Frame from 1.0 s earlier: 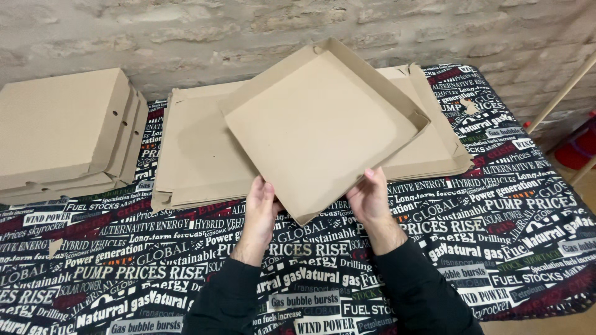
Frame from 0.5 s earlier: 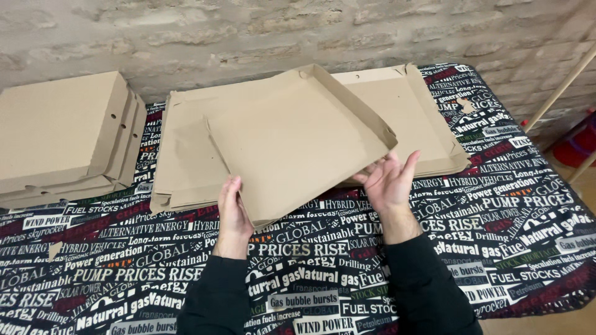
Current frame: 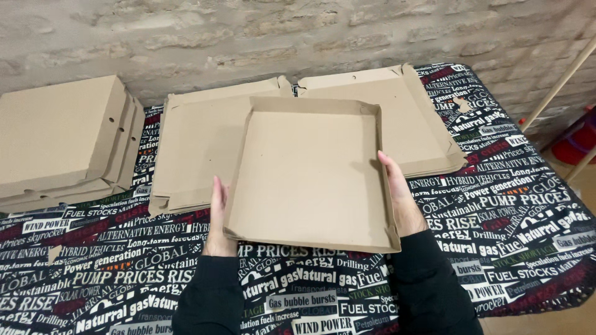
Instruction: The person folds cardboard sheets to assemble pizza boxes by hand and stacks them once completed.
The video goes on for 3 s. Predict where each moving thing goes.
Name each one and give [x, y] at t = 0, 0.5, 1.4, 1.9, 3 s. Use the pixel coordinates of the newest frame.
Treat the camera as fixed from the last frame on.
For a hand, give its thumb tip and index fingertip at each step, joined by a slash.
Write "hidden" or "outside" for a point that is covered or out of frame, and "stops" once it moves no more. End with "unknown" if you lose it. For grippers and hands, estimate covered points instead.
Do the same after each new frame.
folded cardboard pizza box tray: [310, 175] [341, 128] [341, 130] [328, 131] [228, 157]
left hand: [219, 166]/[238, 173] [321, 222]/[310, 201] [307, 209]/[306, 211] [315, 215]/[307, 206] [293, 204]/[285, 203]
right hand: [382, 152]/[372, 154] [377, 155]/[383, 166] [384, 155]/[380, 153] [376, 157]/[374, 157] [352, 187]/[355, 168]

